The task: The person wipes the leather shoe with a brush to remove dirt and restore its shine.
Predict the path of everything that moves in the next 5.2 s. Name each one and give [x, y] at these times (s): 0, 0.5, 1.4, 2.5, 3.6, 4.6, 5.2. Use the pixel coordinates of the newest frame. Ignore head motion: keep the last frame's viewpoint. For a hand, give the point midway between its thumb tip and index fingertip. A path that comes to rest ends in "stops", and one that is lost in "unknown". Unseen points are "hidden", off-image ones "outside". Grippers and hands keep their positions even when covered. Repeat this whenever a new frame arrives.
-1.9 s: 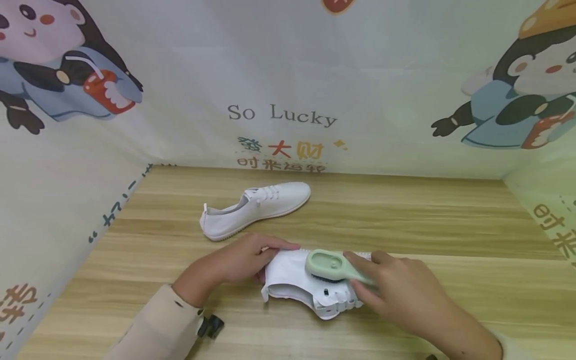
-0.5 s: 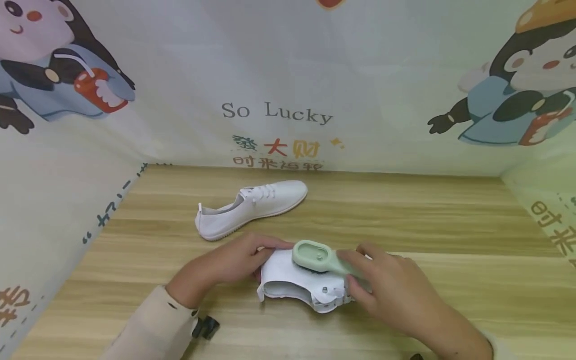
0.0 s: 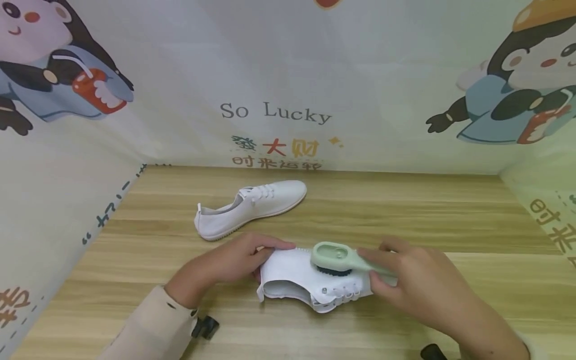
light green shoe brush: [347, 260] [348, 262] [310, 265] [354, 262] [331, 264] [313, 268] [331, 267]
right hand: [351, 257] [355, 260] [318, 269] [361, 259] [336, 264] [319, 269] [337, 266]

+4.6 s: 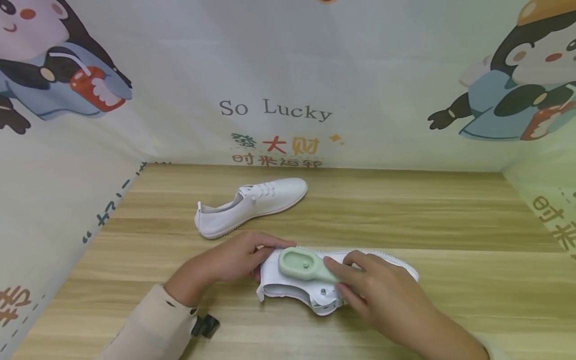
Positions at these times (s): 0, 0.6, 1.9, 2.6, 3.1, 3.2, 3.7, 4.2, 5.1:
light green shoe brush: [314, 267] [331, 266] [362, 254] [340, 259] [322, 264] [317, 266] [314, 269] [331, 265] [355, 263]
right hand: [320, 268] [338, 265] [368, 250] [345, 257] [327, 266] [323, 268] [320, 270] [337, 265] [362, 258]

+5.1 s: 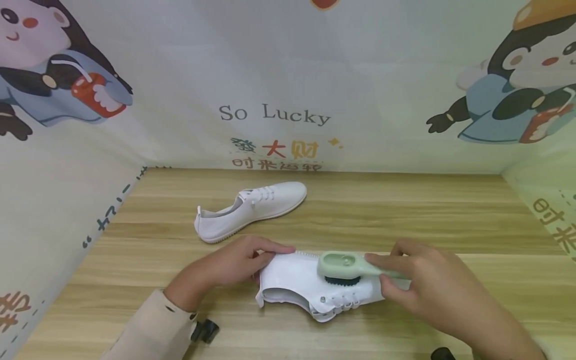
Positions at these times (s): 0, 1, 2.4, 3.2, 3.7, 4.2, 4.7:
light green shoe brush: [355, 267] [315, 267] [334, 273] [379, 272] [393, 272] [370, 269] [338, 266]
right hand: [361, 262] [322, 264] [342, 270] [390, 272] [403, 273] [378, 269] [345, 264]

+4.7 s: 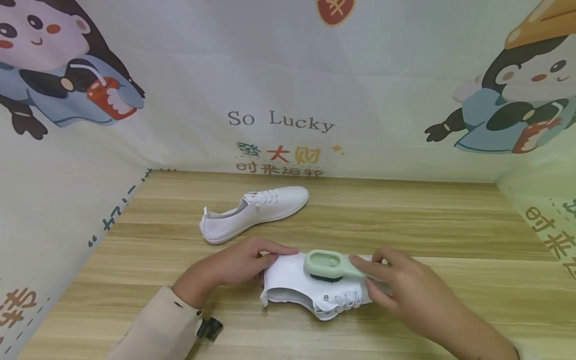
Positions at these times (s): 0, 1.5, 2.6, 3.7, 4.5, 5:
light green shoe brush: [340, 266] [336, 265] [392, 267] [351, 265] [311, 267] [306, 267]
right hand: [347, 265] [343, 262] [399, 267] [357, 264] [318, 262] [314, 263]

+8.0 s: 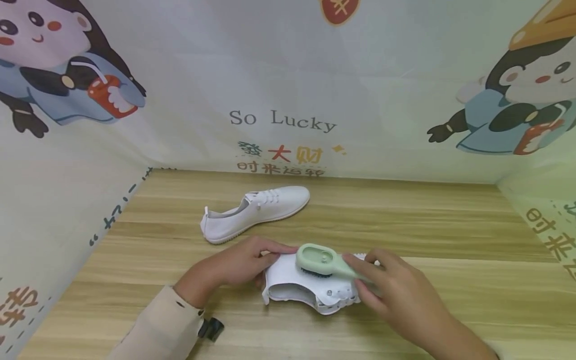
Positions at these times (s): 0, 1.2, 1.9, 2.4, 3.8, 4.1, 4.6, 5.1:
white leather shoe: [331, 284] [350, 261] [366, 239] [386, 228] [409, 215] stops
light green shoe brush: [332, 263] [338, 303] [340, 318] [342, 323] [345, 331] [345, 330] [346, 325] [347, 321]
left hand: [282, 248] [291, 253] [311, 247] [330, 244] [334, 218] [299, 217] [235, 206] [222, 219]
right hand: [338, 263] [348, 291] [346, 304] [348, 310] [351, 315] [349, 314] [351, 309] [352, 307]

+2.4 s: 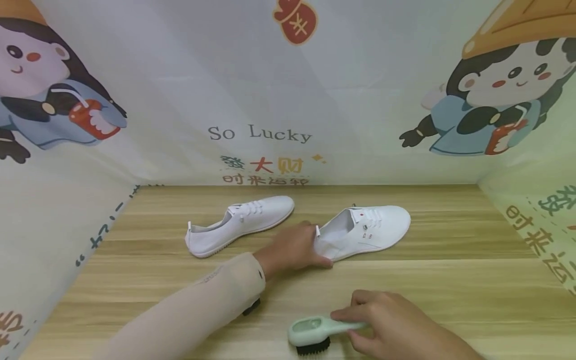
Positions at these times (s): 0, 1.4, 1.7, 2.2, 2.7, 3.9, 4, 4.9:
white leather shoe: [363, 233] [386, 218] stops
white leather shoe: [239, 224] [239, 224] [239, 224] [239, 224] [241, 223] [257, 244] [260, 247] [295, 275]
light green shoe brush: [324, 330] [326, 338] [327, 337] [327, 332] [329, 328] [332, 321] stops
left hand: [315, 250] [318, 225] [282, 225] [219, 217] [208, 231] [220, 251] [223, 253] [248, 271]
right hand: [330, 317] [332, 322] [331, 321] [333, 315] [334, 314] [338, 306] stops

